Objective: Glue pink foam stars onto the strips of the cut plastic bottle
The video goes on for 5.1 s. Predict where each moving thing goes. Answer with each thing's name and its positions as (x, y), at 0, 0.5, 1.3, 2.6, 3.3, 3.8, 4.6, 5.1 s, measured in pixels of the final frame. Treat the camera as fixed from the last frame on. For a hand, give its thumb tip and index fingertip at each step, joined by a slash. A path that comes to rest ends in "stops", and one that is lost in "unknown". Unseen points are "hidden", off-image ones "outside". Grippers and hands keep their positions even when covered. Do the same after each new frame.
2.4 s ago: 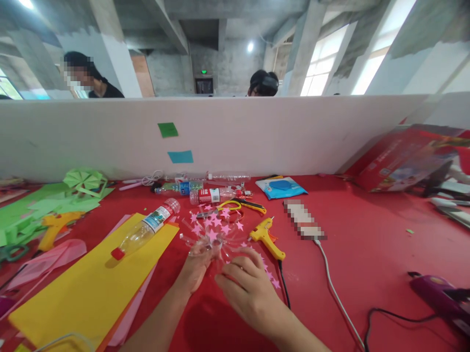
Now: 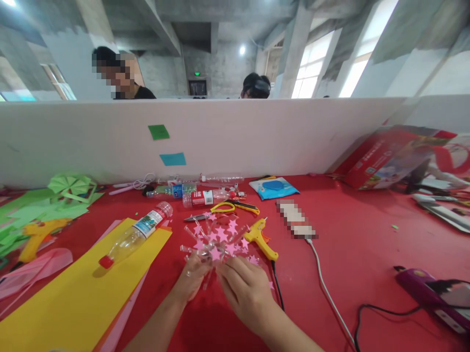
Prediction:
cut plastic bottle with pink stars: (212, 246) (205, 240) (207, 245) (213, 245) (210, 245) (210, 245) (205, 240) (209, 242)
left hand: (214, 247)/(218, 244) (211, 249)/(209, 244) (217, 255)/(210, 254) (220, 255)/(215, 257) (217, 254)/(213, 254) (219, 254)/(216, 254) (212, 249)/(210, 242) (216, 252)/(213, 245)
right hand: (224, 271)/(214, 275) (248, 267)/(234, 259) (225, 278)/(213, 280) (226, 271)/(218, 274) (225, 274)/(216, 262) (225, 269)/(216, 270) (226, 277)/(213, 275) (226, 272)/(217, 267)

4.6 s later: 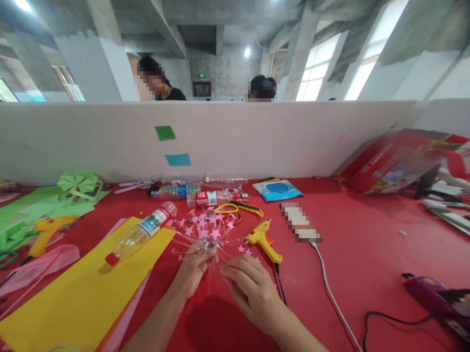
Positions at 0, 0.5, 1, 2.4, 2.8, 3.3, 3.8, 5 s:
left hand: (216, 250)/(214, 243) (220, 253)/(216, 246) (220, 256)/(215, 252) (222, 259)/(219, 251) (221, 255)/(216, 248) (221, 254)/(217, 247) (222, 256)/(218, 249) (213, 247)/(210, 245)
right hand: (230, 278)/(218, 276) (231, 273)/(222, 268) (231, 275)/(219, 279) (235, 267)/(227, 271) (232, 267)/(224, 261) (229, 267)/(221, 267) (231, 268)/(223, 271) (230, 280)/(221, 282)

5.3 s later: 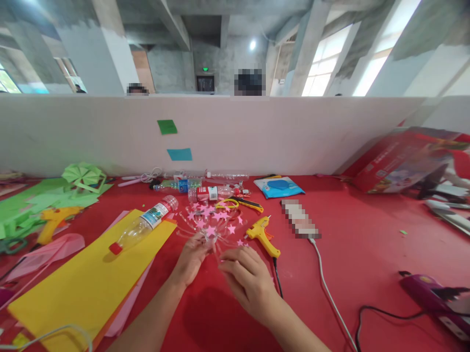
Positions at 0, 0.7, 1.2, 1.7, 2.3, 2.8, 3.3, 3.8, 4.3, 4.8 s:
left hand: (215, 241)/(211, 239) (218, 245)/(217, 245) (220, 245)/(218, 243) (219, 246)/(218, 245) (221, 246)/(220, 243) (213, 240)/(211, 233) (215, 241)/(212, 235) (218, 244)/(216, 239) stops
right hand: (226, 270)/(218, 273) (230, 263)/(221, 258) (230, 265)/(222, 270) (230, 265)/(223, 256) (231, 267)/(223, 266) (243, 263)/(227, 255) (230, 269)/(217, 267) (232, 265)/(220, 262) stops

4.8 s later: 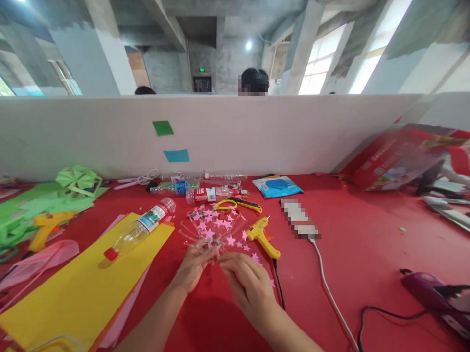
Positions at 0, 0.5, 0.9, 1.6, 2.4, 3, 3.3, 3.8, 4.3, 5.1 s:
right hand: (228, 269)/(218, 269) (228, 269)/(220, 256) (259, 258)/(248, 253) (233, 270)/(221, 272) (232, 266)/(223, 266) (232, 268)/(222, 255) (241, 268)/(233, 264) (228, 273)/(218, 278) (230, 274)/(220, 276) (233, 268)/(222, 263)

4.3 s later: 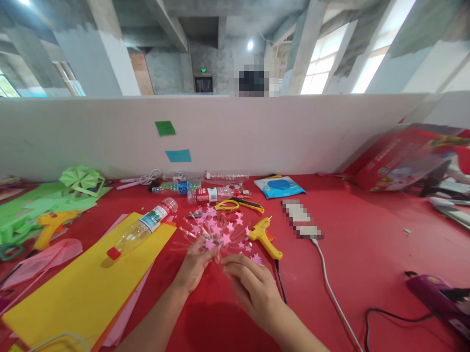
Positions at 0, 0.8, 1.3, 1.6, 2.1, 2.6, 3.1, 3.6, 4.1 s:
right hand: (232, 274)/(222, 277) (235, 269)/(225, 264) (235, 269)/(225, 272) (232, 273)/(222, 263) (233, 273)/(226, 275) (225, 277)/(215, 273) (220, 282)/(215, 295) (224, 277)/(212, 275) (227, 273)/(217, 265)

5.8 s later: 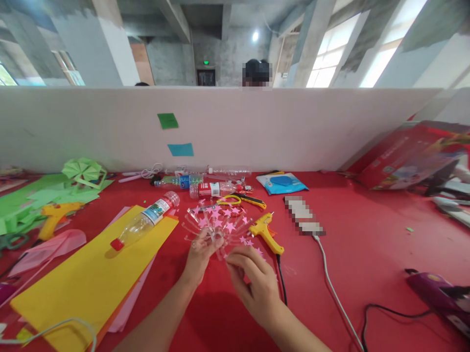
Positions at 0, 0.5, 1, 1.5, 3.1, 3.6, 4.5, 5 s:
cut plastic bottle with pink stars: (215, 232) (216, 232) (217, 232) (218, 234) (210, 235) (209, 230) (207, 241) (213, 241)
left hand: (223, 238)/(219, 235) (223, 239)/(219, 234) (223, 239)/(220, 235) (224, 240)/(220, 235) (213, 241)/(206, 231) (208, 236)/(203, 227) (202, 267)/(197, 240) (193, 270)/(186, 242)
right hand: (234, 265)/(224, 265) (233, 265)/(222, 261) (233, 264)/(222, 256) (230, 266)/(221, 266) (249, 220)/(239, 222) (237, 211)/(227, 218) (220, 228)/(218, 228) (220, 211)/(219, 208)

